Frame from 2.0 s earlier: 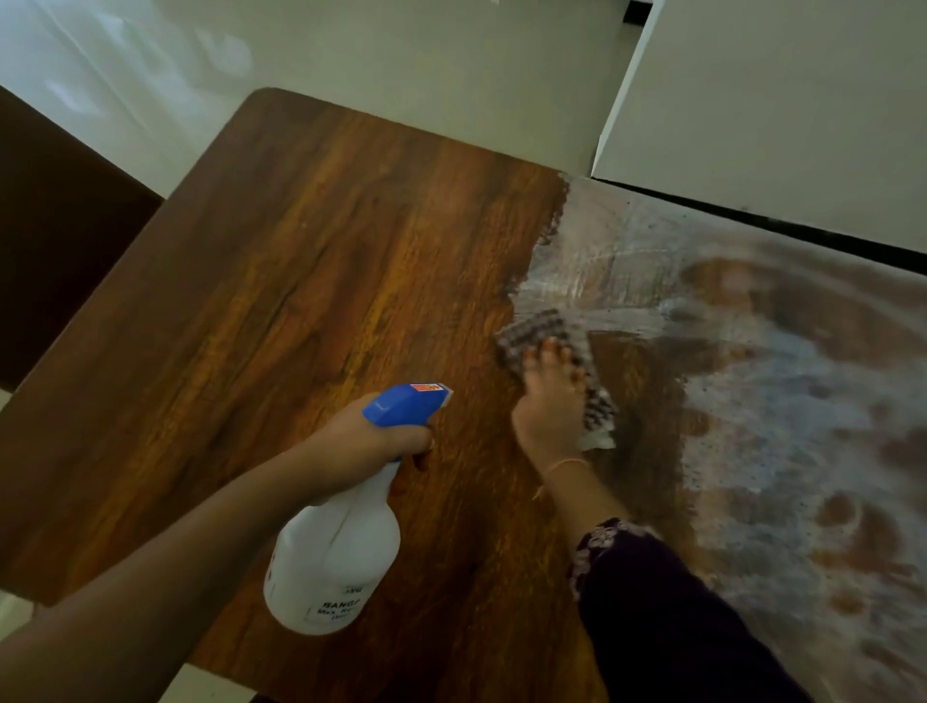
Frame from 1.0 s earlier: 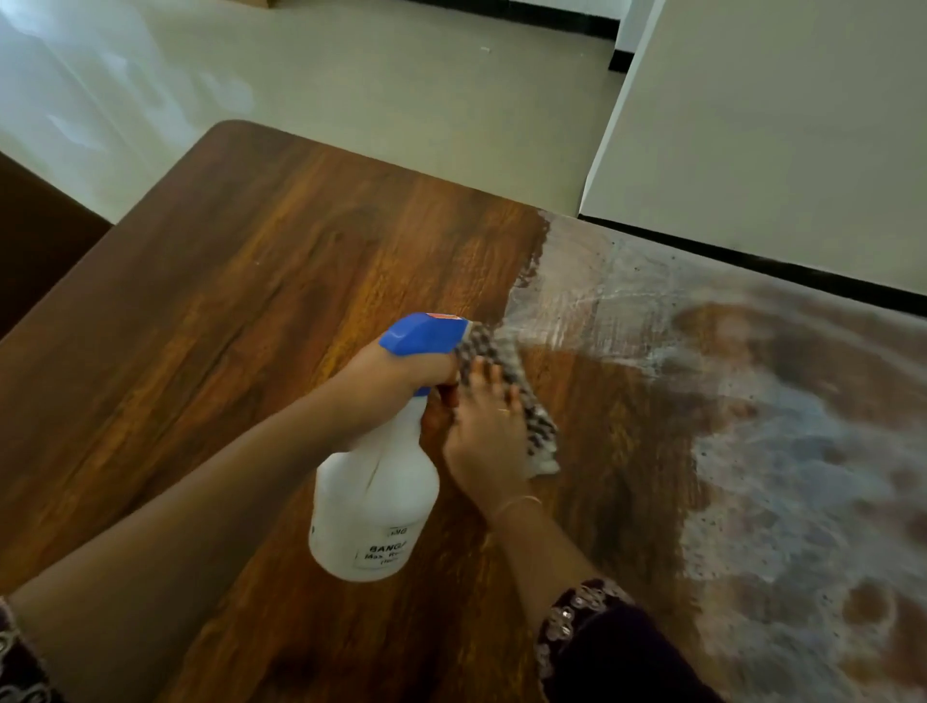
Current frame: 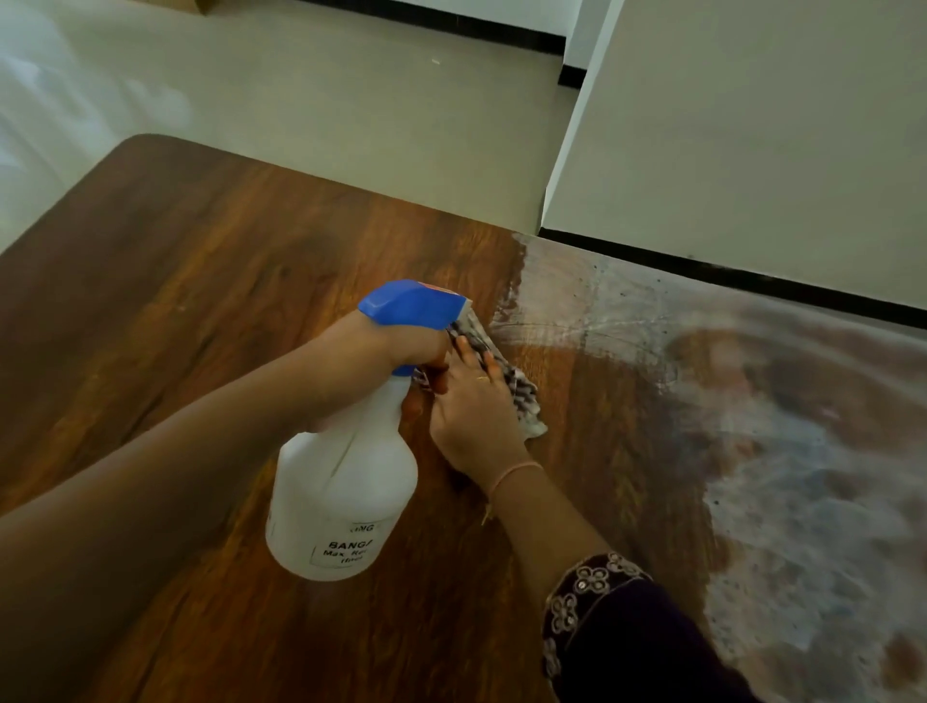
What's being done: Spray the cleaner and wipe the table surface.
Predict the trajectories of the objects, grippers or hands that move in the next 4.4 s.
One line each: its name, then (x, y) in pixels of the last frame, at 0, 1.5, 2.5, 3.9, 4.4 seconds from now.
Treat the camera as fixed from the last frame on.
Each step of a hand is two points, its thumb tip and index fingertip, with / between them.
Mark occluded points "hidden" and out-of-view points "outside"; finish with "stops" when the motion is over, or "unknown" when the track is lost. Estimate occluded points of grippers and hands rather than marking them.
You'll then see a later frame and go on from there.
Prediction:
white spray bottle with blue nozzle: (356, 446) (379, 358) (413, 310) (396, 298) (383, 289)
checkered cloth: (485, 365) (565, 316) (658, 350) (639, 295) (598, 266)
left hand: (444, 359)/(434, 361) (466, 286)/(462, 290) (508, 251)/(489, 255) (474, 243)/(469, 250) (460, 232)/(456, 240)
right hand: (437, 384)/(427, 342) (542, 329)/(538, 292) (628, 351)/(637, 319) (614, 308)/(616, 274) (571, 270)/(580, 234)

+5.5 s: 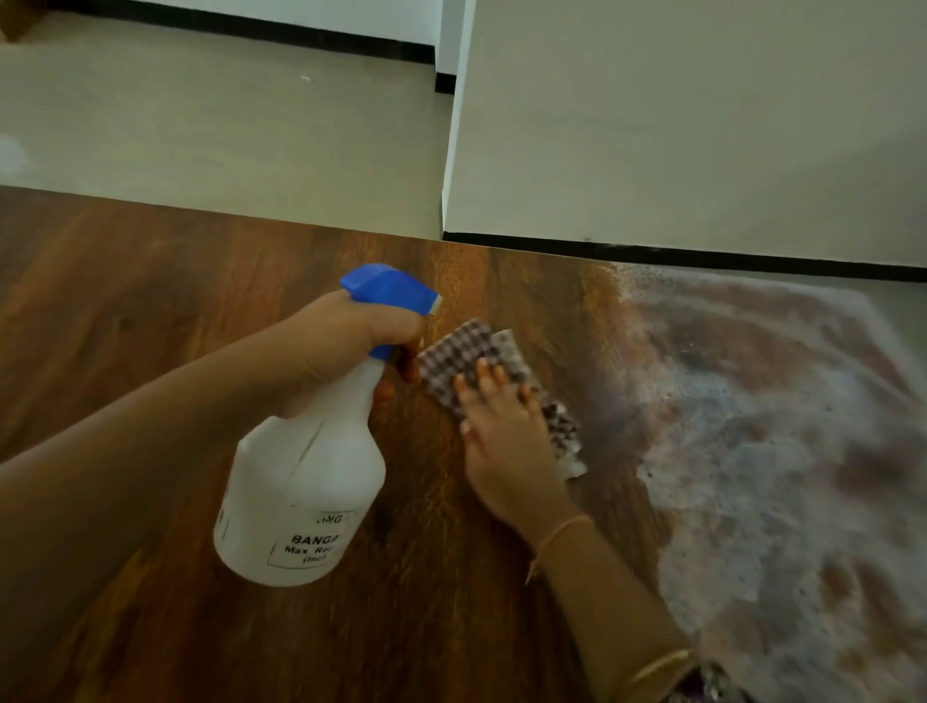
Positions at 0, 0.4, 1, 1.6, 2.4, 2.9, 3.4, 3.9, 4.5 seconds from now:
white spray bottle with blue nozzle: (319, 442) (278, 521) outside hidden hidden hidden hidden outside hidden
checkered cloth: (495, 388) (591, 452) (606, 657) outside outside outside outside outside outside
left hand: (418, 344)/(416, 348) (404, 401)/(401, 403) outside unknown
right hand: (469, 415)/(462, 364) (554, 457)/(563, 408) (579, 679)/(575, 600) outside outside outside outside outside outside

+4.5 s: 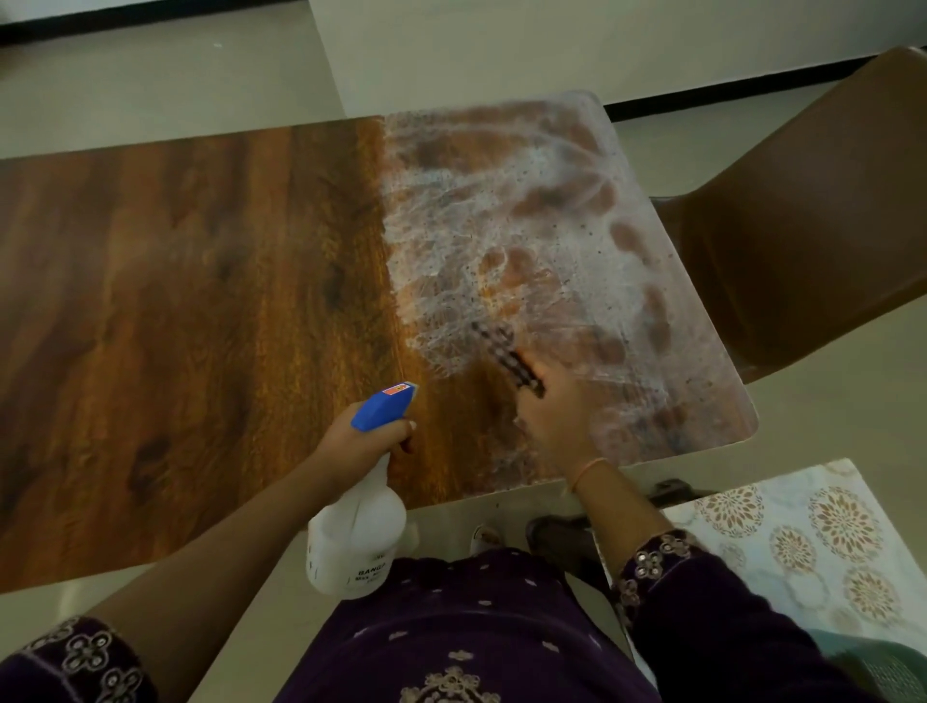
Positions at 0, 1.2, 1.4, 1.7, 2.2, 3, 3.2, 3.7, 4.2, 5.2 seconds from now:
white spray bottle with blue nozzle: (362, 504) (286, 510) (304, 499) (337, 498) (389, 482) (415, 462) (388, 455) (335, 435) (320, 421) (303, 378)
checkered cloth: (510, 359) (457, 419) (445, 437) (622, 404) (551, 421) (598, 388) (640, 377) (531, 385) (572, 365) (507, 301)
left hand: (413, 426)/(412, 435) (345, 431)/(340, 437) (373, 424)/(360, 431) (392, 423)/(388, 429) (458, 415)/(440, 427) (485, 397)/(463, 405) (460, 389)/(440, 402) (404, 373)/(396, 387) (382, 358)/(367, 375) (355, 317)/(347, 325)
right hand: (525, 383)/(522, 349) (420, 447)/(425, 402) (421, 477)/(421, 434) (585, 414)/(607, 386) (524, 453)/(522, 409) (582, 413)/(575, 370) (604, 382)/(623, 352) (509, 400)/(510, 360) (537, 372)/(561, 344) (486, 313)/(488, 281)

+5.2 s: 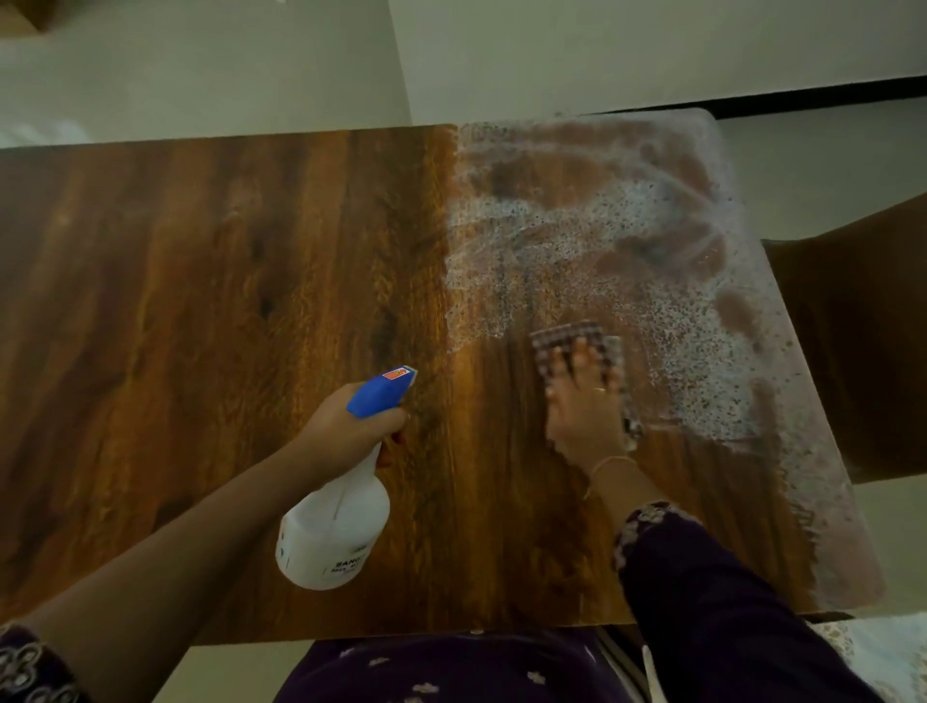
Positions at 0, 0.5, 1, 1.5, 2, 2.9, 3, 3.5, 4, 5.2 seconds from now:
white spray bottle with blue nozzle: (343, 493) (342, 486) (353, 445) (355, 415) (352, 384) (355, 365) (355, 358) (369, 306) (371, 304) (368, 248)
checkered cloth: (582, 380) (463, 424) (595, 321) (467, 321) (482, 282) (420, 286) (423, 282) (509, 226) (544, 205) (455, 224)
left hand: (410, 417)/(400, 423) (404, 408)/(392, 419) (403, 372)/(399, 382) (412, 342)/(402, 353) (406, 314)/(392, 329) (385, 301)/(383, 298) (385, 292)/(383, 292) (389, 244)/(389, 246) (401, 236)/(400, 243) (406, 181)/(398, 192)
right hand: (556, 393)/(561, 349) (441, 464)/(430, 428) (565, 332)/(579, 296) (450, 343)/(435, 309) (455, 300)/(452, 267) (401, 307)/(389, 274) (406, 298)/(390, 268) (490, 235)/(488, 205) (528, 208)/(531, 180) (434, 235)/(429, 199)

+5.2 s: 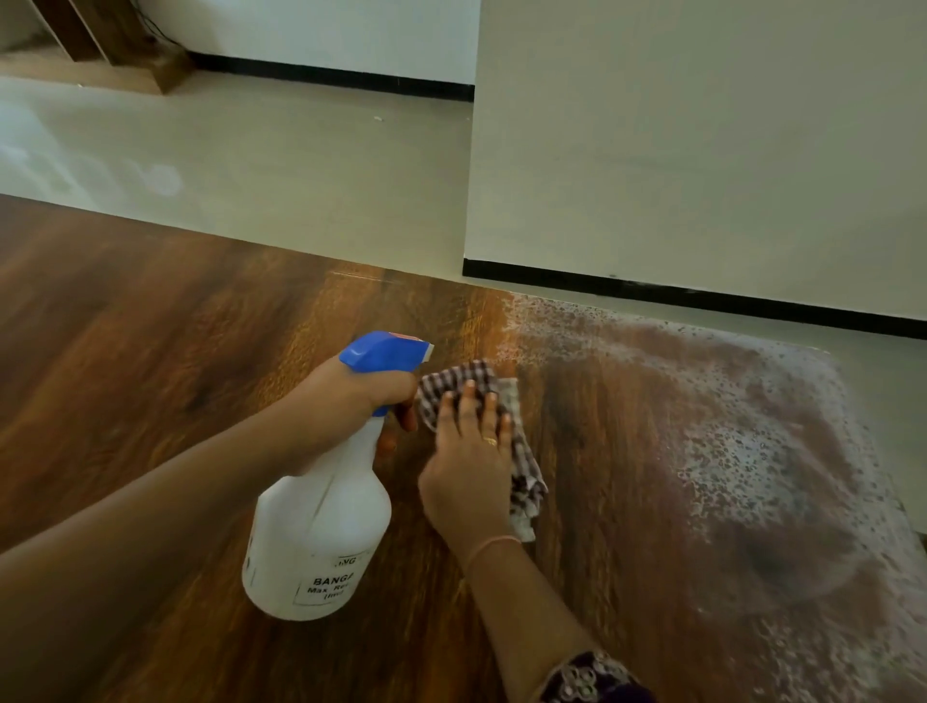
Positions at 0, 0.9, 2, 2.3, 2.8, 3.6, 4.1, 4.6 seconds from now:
white spray bottle with blue nozzle: (329, 490) (367, 438) (359, 404) (347, 410) (355, 410) (392, 411) (391, 467) (383, 556)
checkered cloth: (481, 432) (514, 394) (508, 362) (650, 371) (513, 323) (552, 350) (574, 402) (593, 491)
left hand: (422, 395)/(407, 401) (447, 362)/(445, 370) (430, 333)/(426, 340) (426, 345)/(420, 347) (433, 351)/(426, 355) (462, 351)/(458, 362) (481, 406)/(470, 414) (498, 516)/(477, 499)
right hand: (447, 443)/(454, 386) (484, 390)/(485, 343) (488, 359)/(486, 317) (628, 363)/(648, 334) (494, 321)/(492, 280) (530, 346)/(526, 305) (555, 403)/(548, 358) (566, 497)/(563, 441)

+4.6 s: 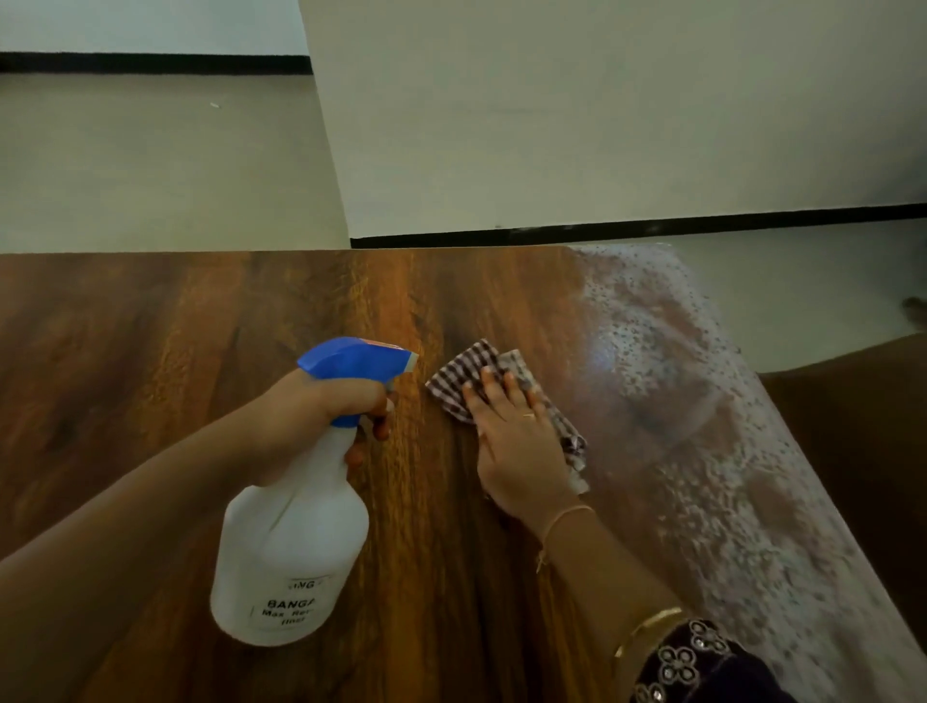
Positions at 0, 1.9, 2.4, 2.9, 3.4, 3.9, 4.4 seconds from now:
white spray bottle with blue nozzle: (304, 504) hidden outside outside hidden outside hidden
checkered cloth: (504, 406) outside outside outside outside outside outside
right hand: (482, 418)/(469, 371) outside outside outside outside outside outside

